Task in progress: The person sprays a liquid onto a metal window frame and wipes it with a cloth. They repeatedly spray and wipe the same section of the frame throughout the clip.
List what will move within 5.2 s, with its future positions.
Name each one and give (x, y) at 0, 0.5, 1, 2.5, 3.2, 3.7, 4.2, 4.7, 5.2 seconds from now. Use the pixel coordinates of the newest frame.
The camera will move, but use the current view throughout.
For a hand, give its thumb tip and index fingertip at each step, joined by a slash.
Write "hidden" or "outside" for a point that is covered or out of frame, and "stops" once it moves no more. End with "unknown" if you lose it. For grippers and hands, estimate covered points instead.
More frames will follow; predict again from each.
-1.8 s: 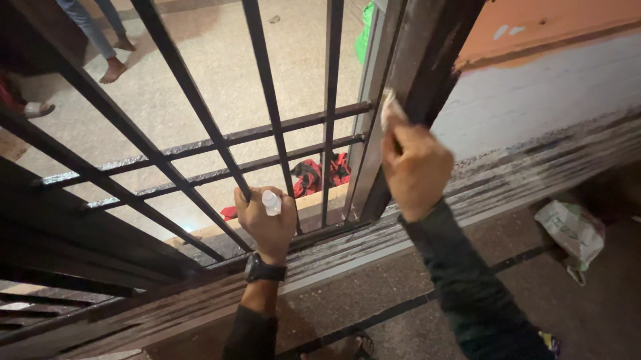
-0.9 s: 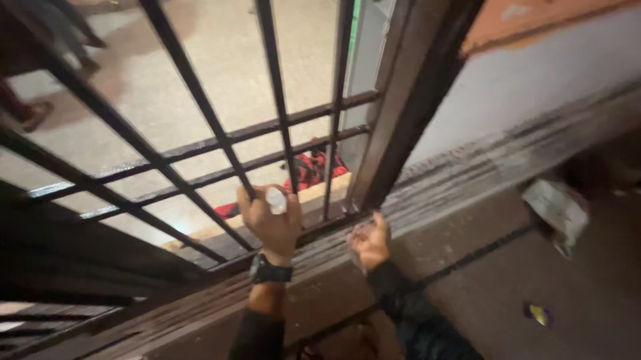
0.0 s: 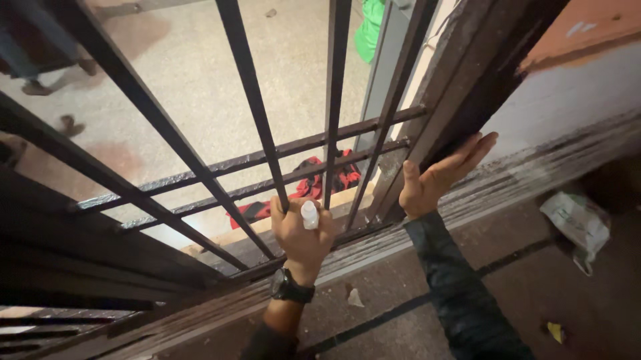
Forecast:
small stained white cloth: (355, 298) (355, 298) (355, 298) hidden hidden hidden hidden (445, 146) (425, 134)
right hand: (411, 160)/(481, 135) (404, 161)/(476, 137) (404, 162)/(479, 142) (410, 173)/(477, 140) (444, 326)/(447, 323) (460, 337)/(462, 334) (469, 305)/(470, 303) (451, 172)/(449, 168) (416, 159)/(431, 134)

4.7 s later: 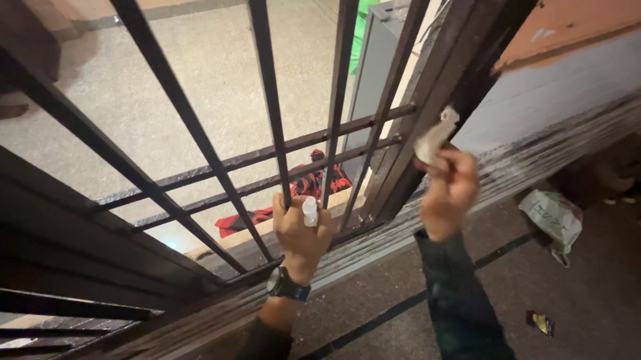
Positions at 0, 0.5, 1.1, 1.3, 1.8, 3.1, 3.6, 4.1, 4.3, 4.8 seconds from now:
small clear spray bottle with white nozzle: (311, 214) (311, 212) (311, 209) (311, 210) (320, 213) (316, 207) (316, 204) (383, 256) (381, 247) (394, 234)
small stained white cloth: (436, 137) (419, 125) (410, 144) (392, 176) (410, 140) (430, 134) (386, 205) (386, 206) (373, 200) (347, 196)
left hand: (316, 209)/(311, 203) (317, 205)/(310, 200) (316, 205)/(310, 198) (316, 204)/(310, 198) (330, 213)/(319, 204) (322, 199)/(322, 197) (324, 197)/(320, 197) (399, 252)/(397, 234) (402, 243)/(398, 212) (382, 230)/(363, 199)
right hand: (443, 160)/(441, 157) (412, 147)/(425, 124) (405, 148)/(404, 137) (385, 173)/(387, 174) (405, 145)/(404, 135) (429, 153)/(423, 127) (392, 203)/(384, 195) (403, 211)/(403, 195) (405, 228)/(392, 205) (403, 251)/(378, 213)

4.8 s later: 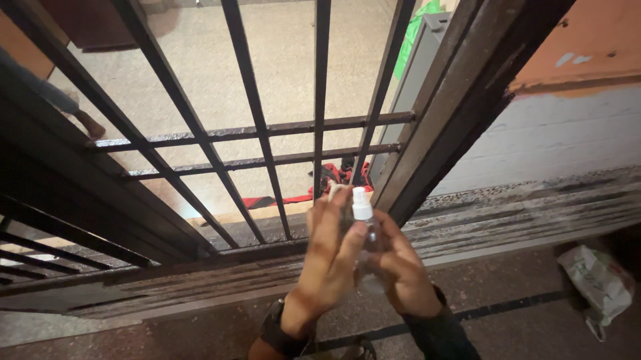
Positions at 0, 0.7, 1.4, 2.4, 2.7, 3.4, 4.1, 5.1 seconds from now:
small clear spray bottle with white nozzle: (368, 236) (419, 247) (438, 178) (413, 200) (407, 204) (400, 220) (395, 229) (377, 250)
small stained white cloth: (338, 192) (330, 177) stops
left hand: (355, 228)/(348, 197) (324, 180)/(324, 174) (318, 182)/(322, 173) (317, 183)/(322, 175) (318, 186)/(322, 172) stops
right hand: (369, 253)/(358, 212) (443, 228)/(400, 209) (412, 164)/(444, 118) (389, 200)/(416, 162) (388, 200)/(412, 167) (378, 213)/(400, 176) (374, 221)/(391, 187) (360, 245)/(374, 219)

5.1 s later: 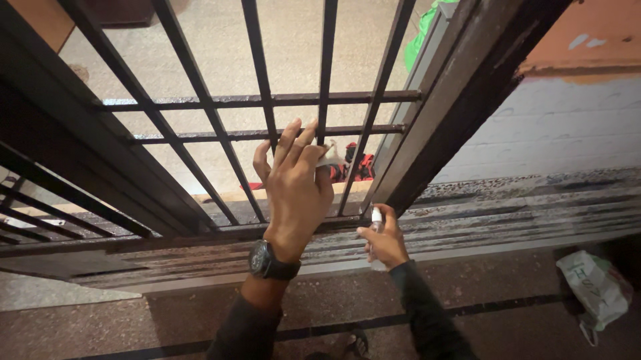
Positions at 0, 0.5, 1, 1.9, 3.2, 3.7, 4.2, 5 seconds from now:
small clear spray bottle with white nozzle: (376, 236) (389, 212) (424, 158) hidden (378, 210) (395, 196) (419, 175) (418, 179)
right hand: (359, 231)/(375, 206) (379, 204)/(386, 186) (407, 134)/(417, 163) (393, 156)/(393, 191) (364, 199)/(375, 223) (364, 199)/(371, 226) (452, 120)/(416, 162) (447, 125)/(415, 169)

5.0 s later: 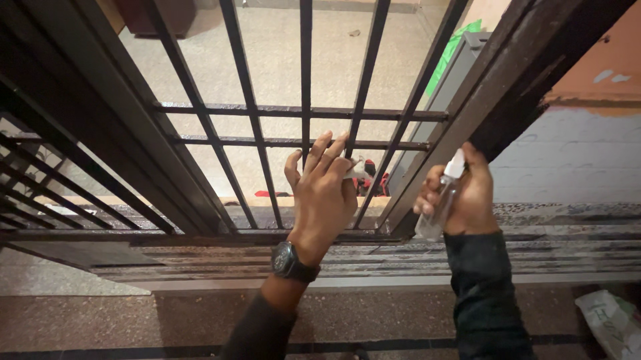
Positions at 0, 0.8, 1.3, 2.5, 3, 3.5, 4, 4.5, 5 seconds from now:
small clear spray bottle with white nozzle: (441, 196) (411, 229) (400, 247) (388, 257) (389, 243) (441, 154) (448, 156) (455, 158) (427, 192)
small stained white cloth: (355, 169) (354, 169) (354, 171) (307, 197) (310, 198) (321, 206) (321, 209) (325, 211) (327, 208)
left hand: (340, 178)/(352, 170) (341, 177)/(351, 171) (342, 178)/(351, 172) (310, 198)/(310, 188) (314, 199)/(314, 192) (326, 203)/(323, 201) (326, 208)/(325, 209) (329, 209)/(326, 207) (327, 208)/(326, 202)
right hand: (472, 146)/(438, 186) (420, 185)/(405, 216) (404, 208)/(394, 234) (387, 222)/(381, 245) (395, 209)/(384, 230) (424, 136)/(426, 147) (437, 108)/(437, 151) (506, 91)/(464, 143) (459, 137)/(434, 176)

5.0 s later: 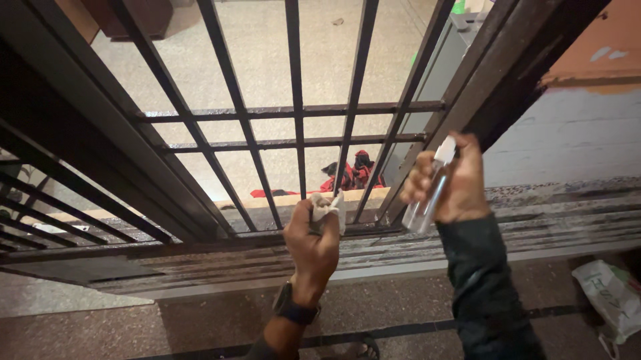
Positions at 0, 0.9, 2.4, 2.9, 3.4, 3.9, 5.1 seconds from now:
small clear spray bottle with white nozzle: (429, 187) (346, 207) (325, 214) (348, 226) stops
small stained white cloth: (327, 209) (360, 231) (419, 177) (412, 179) (443, 141) (434, 127) (407, 164)
left hand: (328, 210)/(326, 203) (359, 236)/(358, 219) (342, 225)/(314, 190) (362, 239)/(339, 202) stops
right hand: (459, 128)/(435, 170) (359, 249)/(369, 219) (431, 163)/(420, 168) (415, 180)/(419, 159) (459, 140)/(439, 124) (435, 118)/(448, 121) (419, 155)/(432, 147)

